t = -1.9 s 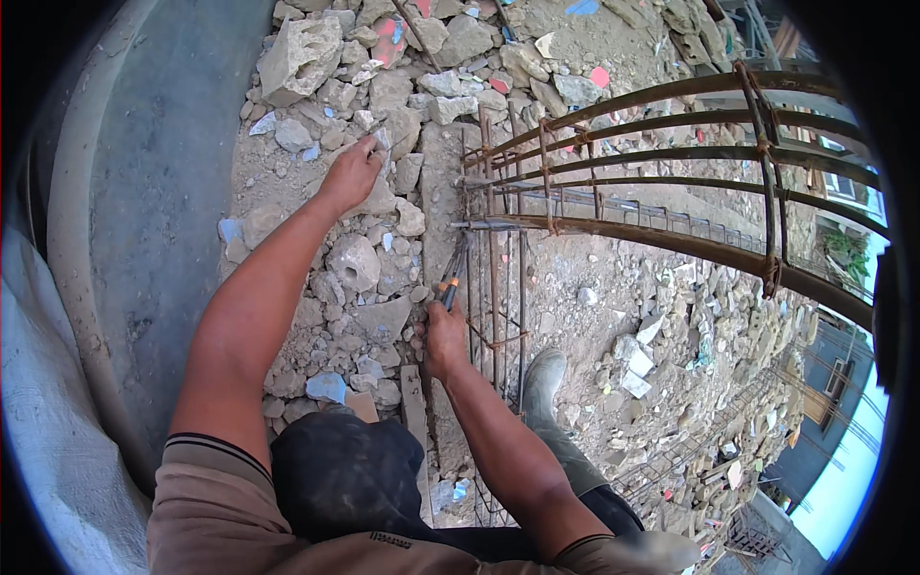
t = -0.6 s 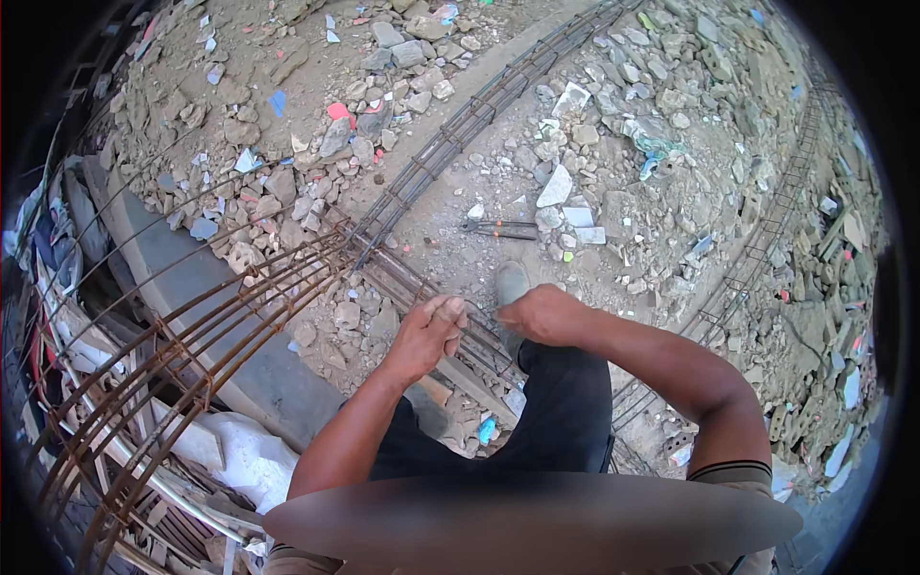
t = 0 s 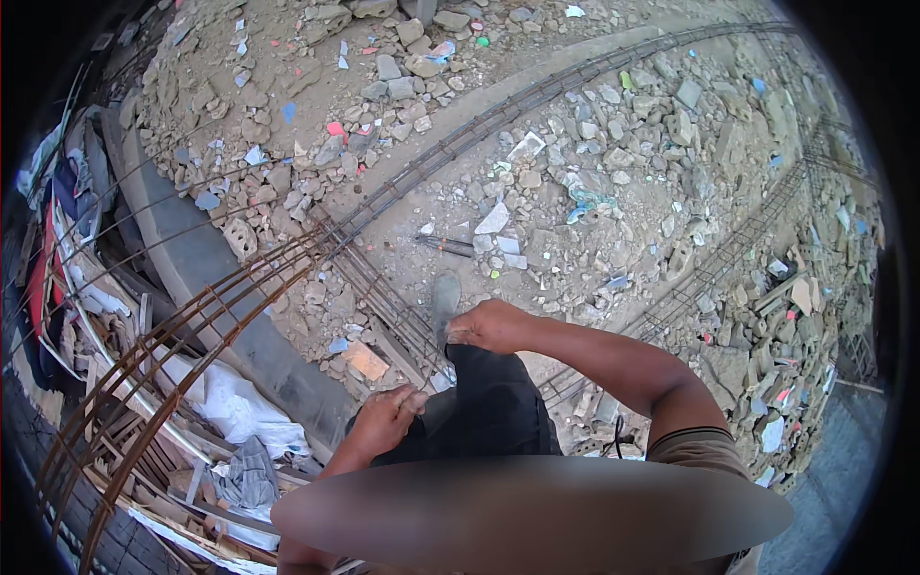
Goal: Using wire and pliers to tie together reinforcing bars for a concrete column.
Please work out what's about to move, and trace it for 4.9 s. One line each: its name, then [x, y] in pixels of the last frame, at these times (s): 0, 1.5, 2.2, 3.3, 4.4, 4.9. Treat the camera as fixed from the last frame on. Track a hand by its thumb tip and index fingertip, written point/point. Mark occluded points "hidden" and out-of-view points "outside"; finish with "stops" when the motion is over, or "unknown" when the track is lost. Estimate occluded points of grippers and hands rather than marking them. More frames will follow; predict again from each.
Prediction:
short piece of tie wire: hidden [487, 241] [388, 243] [372, 249] [362, 249] [358, 253]
left hand: [416, 392]/[411, 404] [488, 260]/[486, 257] [386, 246]/[384, 243] [366, 257]/[350, 263] [351, 254]/[338, 267] [347, 258]/[348, 264]
right hand: [451, 355]/[454, 349] [488, 228]/[489, 224] [398, 240]/[398, 234] [382, 255]/[379, 258] [364, 249]/[363, 245] [360, 252]/[357, 252]

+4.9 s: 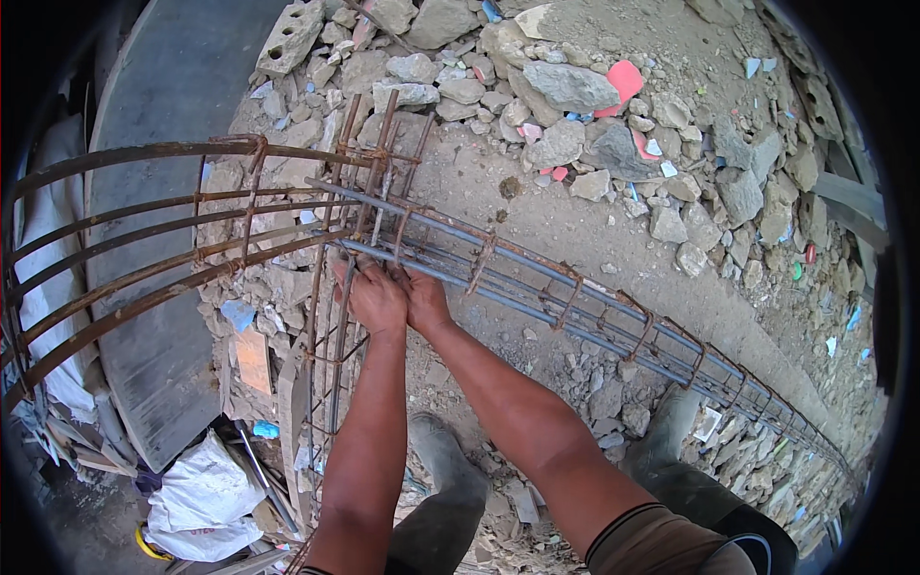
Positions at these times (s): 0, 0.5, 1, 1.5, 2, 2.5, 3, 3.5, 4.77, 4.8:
pliers with orange-banded black handles: [489, 408] [489, 408] [489, 408] [489, 408] [442, 399] [487, 393] [438, 314] [426, 311] [419, 340] [420, 336]
short piece of tie wire: [394, 267] [396, 254] [400, 249] [380, 252] [340, 257] [404, 256] [396, 259] [389, 259] [395, 254] [395, 251]
left hand: [372, 259]/[366, 261] [394, 263]/[387, 256] [402, 270]/[397, 257] [388, 265]/[382, 262] [398, 267]/[394, 266] [386, 264]/[385, 268] [390, 274]/[395, 278] [388, 273]/[391, 286] [403, 263]/[399, 266] [402, 262]/[401, 264]
right hand: [398, 271]/[396, 262] [416, 272]/[409, 261] [414, 283]/[409, 260] [471, 371]/[481, 343] [474, 443]/[490, 418] [478, 428]/[505, 402] [447, 354]/[457, 313] [440, 346]/[446, 304] [420, 376]/[444, 342] [417, 378]/[443, 342]

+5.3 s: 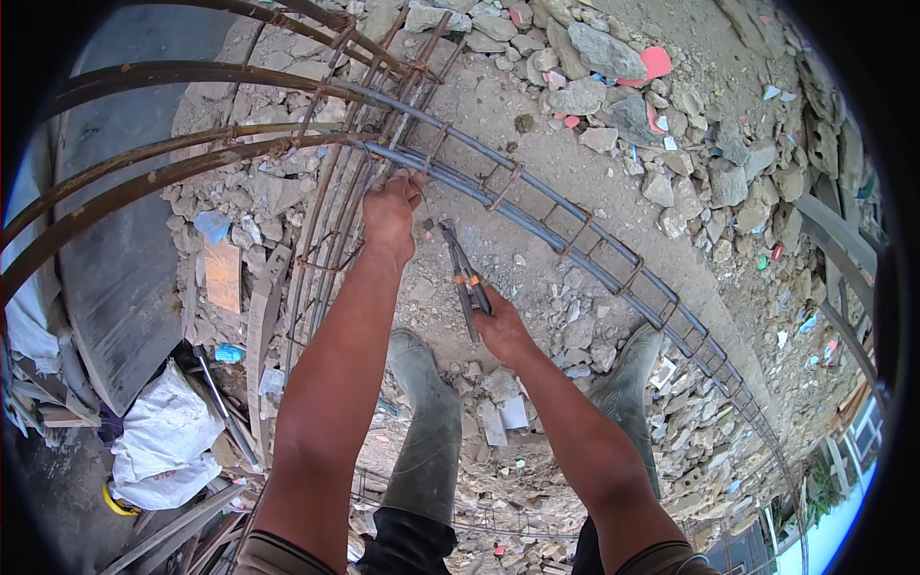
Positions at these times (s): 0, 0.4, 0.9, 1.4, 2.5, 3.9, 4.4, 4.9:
pliers with orange-banded black handles: [466, 277] [453, 237] [436, 219] [416, 236] [408, 219] [415, 236] [426, 237] [423, 236]
short piece of tie wire: [404, 168] [406, 167] [398, 162] [398, 157] [384, 148] [390, 160] [401, 162] [393, 165]
left hand: [404, 174]/[412, 173] [394, 176]/[403, 181] [395, 182]/[402, 193] [428, 194]/[434, 204] [427, 192]/[430, 211] [429, 203]/[429, 215] [433, 200]/[434, 212] [435, 200]/[440, 214]
right hand: [476, 313]/[478, 276] [469, 279]/[463, 245] [450, 269]/[452, 229] [415, 278]/[415, 277] [418, 272]/[416, 277] [419, 275]/[423, 277] [417, 273]/[430, 271] [431, 278]/[447, 257]

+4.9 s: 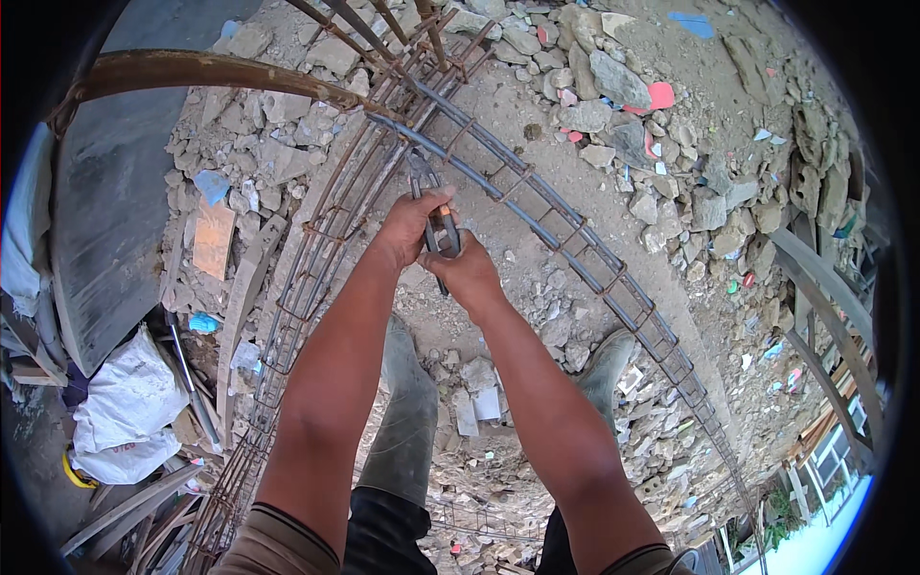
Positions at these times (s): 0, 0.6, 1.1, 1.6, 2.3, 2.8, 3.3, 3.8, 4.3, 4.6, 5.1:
pliers with orange-banded black handles: [434, 216] [438, 204] [463, 251] [426, 224] [599, 426] [759, 464] [730, 522] [128, 574] [90, 446] [150, 482] [236, 537]
left hand: [448, 184]/[449, 200] [347, 253]/[332, 234] [350, 272]/[322, 252] [364, 270]/[324, 247] [350, 284]/[320, 266] outside [380, 568]/[381, 558] outside [574, 573]/[583, 568] outside outside
right hand: [435, 257]/[451, 241] [446, 270]/[463, 230] [460, 296]/[473, 259] [438, 271]/[455, 238] [602, 469]/[612, 432] [752, 486]/[752, 484] [783, 548]/[798, 522] outside [90, 457]/[75, 431] [144, 487]/[133, 469] [229, 542]/[228, 533]

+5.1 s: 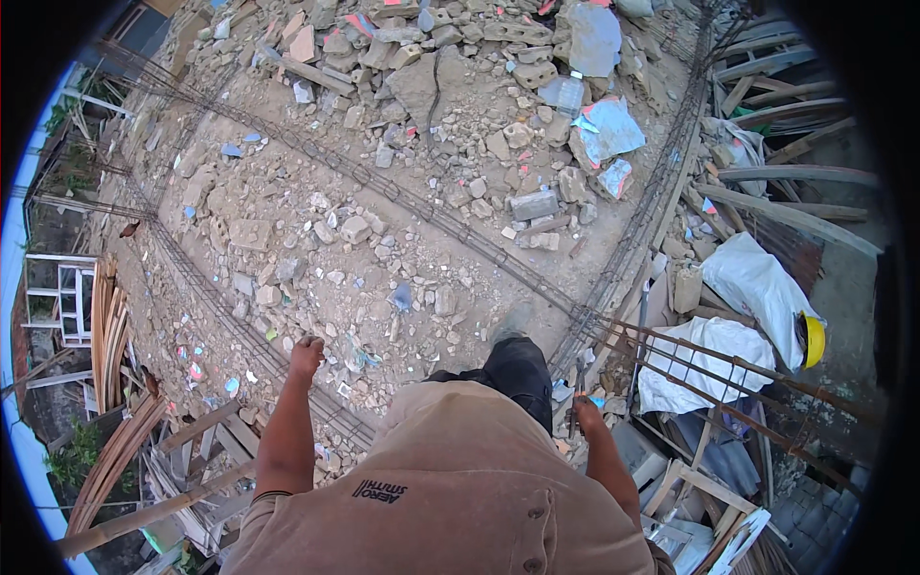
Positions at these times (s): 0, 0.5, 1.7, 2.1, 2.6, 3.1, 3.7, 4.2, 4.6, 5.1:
pliers with orange-banded black handles: [579, 385] [627, 273] [476, 380] [534, 161] [634, 199] [655, 263] [584, 210] [568, 230] [582, 270] [598, 297]
bundle of dark tie wire: [436, 95] [436, 95] [443, 90] [554, 66] [601, 167] [630, 198] [597, 193] [591, 214] [608, 240] [618, 257]
left hand: [322, 340]/[324, 341] [383, 350]/[385, 354] [448, 68]/[447, 66] [560, 69]/[551, 74] [585, 178]/[586, 178] [615, 211]/[609, 216] [574, 208]/[571, 214] [564, 221]/[563, 228] [576, 241]/[574, 244] [586, 258]/[582, 260]
right hand: [574, 401]/[572, 403] [622, 298]/[621, 302] [462, 342]/[469, 350] [514, 176]/[516, 186] [576, 204]/[576, 210] [607, 253]/[606, 257] [557, 216]/[560, 225] [539, 228]/[543, 236] [548, 259]/[549, 265] [566, 281]/[565, 287]

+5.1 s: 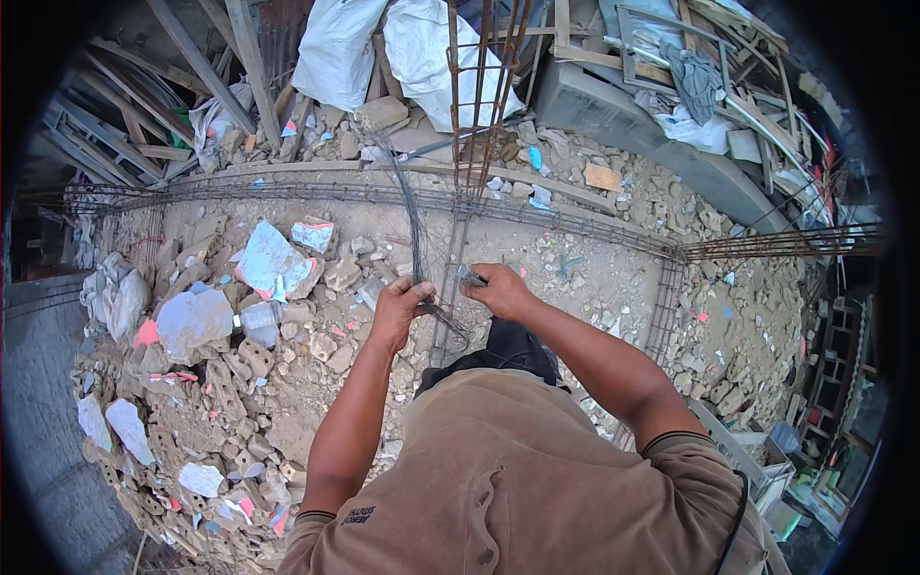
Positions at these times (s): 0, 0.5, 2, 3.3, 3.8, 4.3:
pliers with orange-banded black handles: [471, 277] [452, 294] [523, 330] [514, 287] [607, 279] [607, 279]
bundle of dark tie wire: [417, 267] [408, 282] [362, 296] [351, 419] hidden hidden
thin strand of tie wire: hidden hidden hidden hidden [514, 253] [590, 195]
left hand: [429, 284]/[431, 284] [423, 292]/[425, 292] [374, 280]/[389, 292] [369, 276]/[378, 286] [505, 263]/[505, 282] [577, 209]/[578, 219]
right hand: [460, 292]/[464, 285] [443, 313]/[450, 305] [466, 378]/[457, 370] [516, 303]/[525, 291] [535, 235]/[525, 234] [601, 197]/[605, 174]

